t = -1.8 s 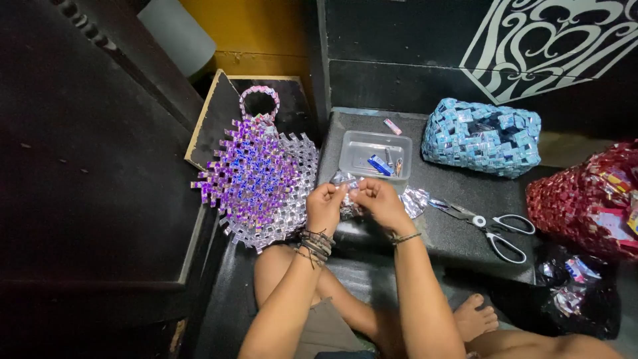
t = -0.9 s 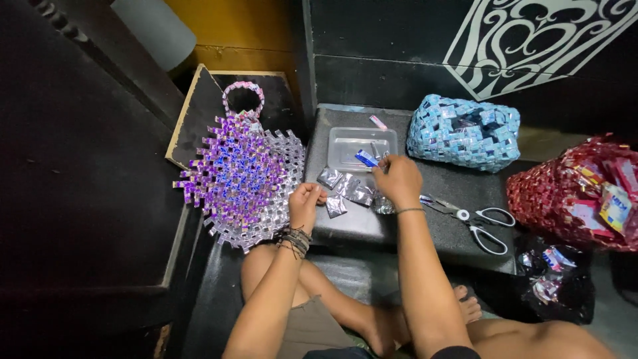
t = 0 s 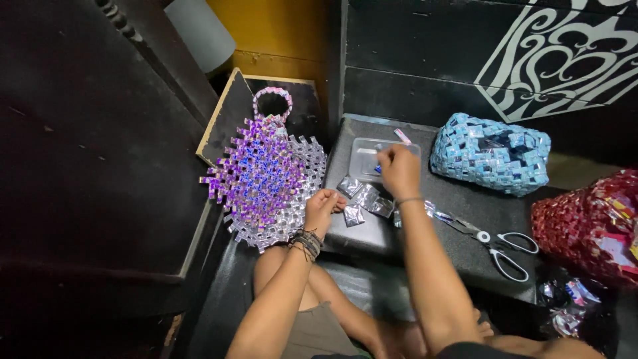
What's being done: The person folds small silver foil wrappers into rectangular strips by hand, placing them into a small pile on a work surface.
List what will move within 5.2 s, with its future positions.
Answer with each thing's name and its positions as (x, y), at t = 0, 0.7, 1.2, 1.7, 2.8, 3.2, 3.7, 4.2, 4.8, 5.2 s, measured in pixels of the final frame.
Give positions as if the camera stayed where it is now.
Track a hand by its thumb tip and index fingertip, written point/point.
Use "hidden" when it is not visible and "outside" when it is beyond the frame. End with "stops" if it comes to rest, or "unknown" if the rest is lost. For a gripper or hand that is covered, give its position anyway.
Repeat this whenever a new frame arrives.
narrow folded silver foil strip: (383, 151) (362, 205) (351, 200) (351, 202) (365, 205) (353, 194) (348, 194) (356, 203) (350, 191) (352, 189)
left hand: (336, 193)/(338, 195) (358, 206)/(359, 205) (344, 202)/(346, 195) (340, 198)/(346, 192) (354, 212)/(360, 209) (349, 204)/(350, 203) (335, 195)/(336, 206) (354, 206)/(344, 208) (348, 196)/(347, 191) (346, 194)/(346, 191)
right hand: (380, 157)/(384, 159) (368, 203)/(367, 204) (365, 202)/(358, 193) (359, 209)/(354, 196) (378, 198)/(369, 187) (365, 205)/(367, 184) (357, 197)/(354, 192) (360, 207)/(364, 211) (349, 196)/(356, 180) (351, 190)/(355, 194)

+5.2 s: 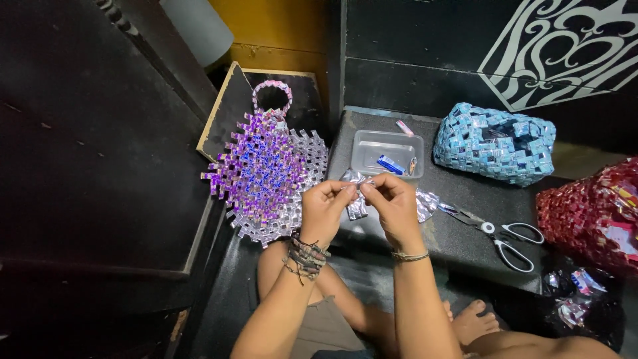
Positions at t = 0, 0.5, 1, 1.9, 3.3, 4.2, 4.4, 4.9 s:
narrow folded silver foil strip: (359, 184) (364, 184) (361, 186) (365, 186) (499, 160) hidden hidden hidden
square silver foil wrapper: (357, 208) (357, 208) (357, 208) (357, 208) (357, 208) (357, 208) (360, 209) (371, 218)
silver foil wrapper with purple edge: hidden hidden hidden hidden (390, 199) (387, 199) (393, 185) (393, 185)
left hand: (353, 189)/(352, 186) (354, 187)/(357, 189) (354, 191)/(354, 192) (360, 191)/(357, 184) (342, 186)/(344, 186) (358, 205)/(358, 203) (366, 210)/(359, 197) (370, 211)/(368, 206)
right hand: (359, 186)/(362, 189) (378, 173)/(372, 190) (364, 183)/(366, 190) (373, 189)/(373, 184) (510, 172)/(505, 171) (398, 204)/(399, 197) (382, 216)/(384, 209) (376, 222)/(381, 213)

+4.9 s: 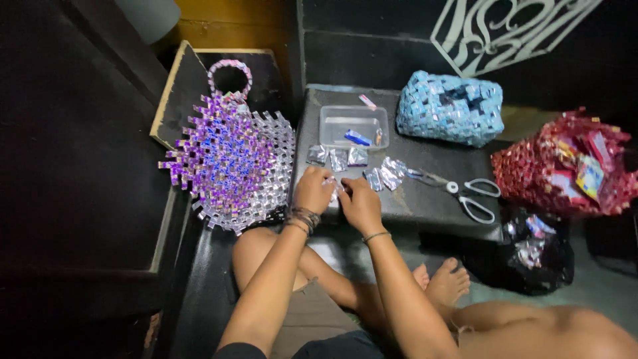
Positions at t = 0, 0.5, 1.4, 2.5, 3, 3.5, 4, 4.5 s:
square silver foil wrapper: (335, 189) (338, 188) (338, 186) (351, 180) stops
left hand: (333, 183)/(330, 178) (335, 178)/(330, 179) (329, 182)/(332, 178) (350, 175)/(350, 173) (345, 176)/(348, 178) (349, 172)/(350, 179) (347, 177)/(349, 180) (341, 171)/(348, 176)
right hand: (340, 193)/(344, 183) (348, 182)/(348, 183) (350, 183)/(347, 183) (356, 178)/(352, 174) (365, 170)/(352, 170) (356, 172)/(352, 172) (354, 176)/(354, 170) (356, 170)/(355, 170)

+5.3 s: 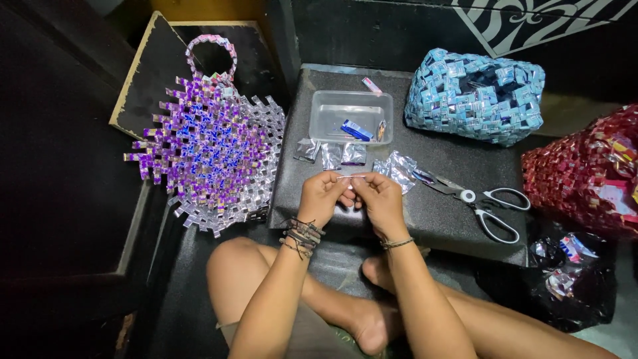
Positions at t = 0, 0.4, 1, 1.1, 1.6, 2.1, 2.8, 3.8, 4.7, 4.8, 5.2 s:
right hand: (355, 179)/(354, 177) (357, 178)/(356, 180) (360, 174)/(356, 183) (361, 173)/(356, 183) (363, 173)/(356, 186) (356, 176)/(357, 182) (366, 174)/(357, 181) (370, 171)/(364, 185) (357, 181)/(357, 189) (360, 179)/(358, 187) (363, 175)/(356, 185)

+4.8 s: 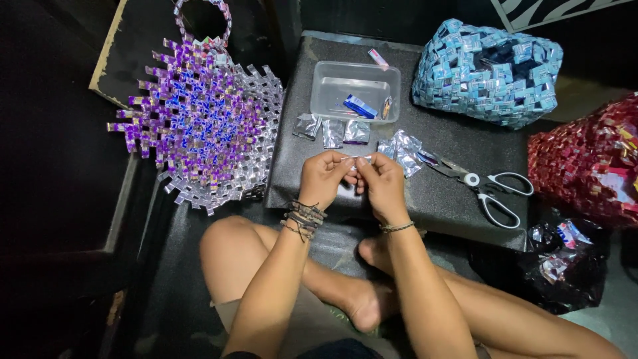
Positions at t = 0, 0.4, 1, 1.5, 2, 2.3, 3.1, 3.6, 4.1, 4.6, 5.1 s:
square silver foil wrapper: (354, 162) (352, 162) (357, 160) (352, 162) (355, 160) (363, 184) (384, 207) (368, 201) (371, 204) (379, 204) (368, 211)
left hand: (350, 162)/(351, 161) (342, 156)/(350, 162) (347, 156)/(348, 159) (337, 151)/(348, 161) (336, 157)/(346, 159) (354, 178)/(363, 178) (373, 198)/(378, 198) (358, 212)/(366, 186) (358, 202)/(360, 187) (369, 207)/(370, 191) (358, 206)/(366, 194)
right hand: (360, 158)/(358, 167) (364, 155)/(356, 165) (374, 152)/(364, 162) (370, 150)/(361, 163) (371, 168)/(367, 153) (376, 190)/(371, 181) (394, 205)/(397, 203) (381, 196)/(380, 199) (381, 196)/(378, 206) (383, 204)/(386, 216) (375, 206)/(381, 229)

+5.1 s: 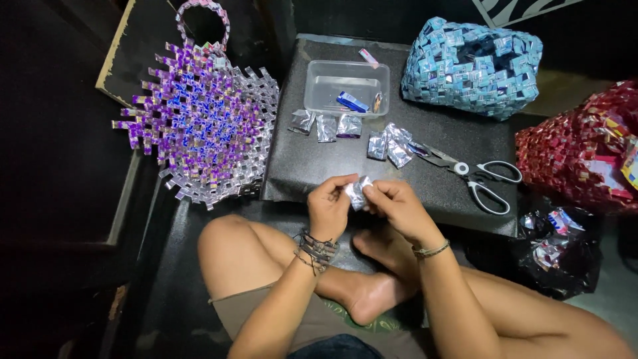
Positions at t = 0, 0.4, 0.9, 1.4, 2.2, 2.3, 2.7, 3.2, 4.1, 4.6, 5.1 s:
square silver foil wrapper: (358, 192) (365, 197) (375, 194) (382, 198) (383, 217) (379, 222) (357, 249) (365, 221) (370, 174) (363, 172) (364, 165)
left hand: (349, 190)/(355, 177) (353, 188)/(363, 179) (355, 191)/(369, 184) (369, 188)/(376, 184) (373, 212)/(380, 208) (374, 219)/(373, 213) (351, 272)/(341, 243) (368, 222)/(353, 222) (365, 175)/(364, 169) (353, 169)/(356, 166) (359, 172)/(357, 156)
right hand: (364, 187)/(370, 209) (369, 220)/(379, 212) (369, 210)/(388, 174) (391, 200)/(401, 184) (391, 215)/(389, 207) (388, 219)/(385, 215) (370, 272)/(389, 251) (372, 220)/(382, 228) (370, 176)/(370, 172) (373, 166)/(370, 168) (379, 168)/(377, 162)

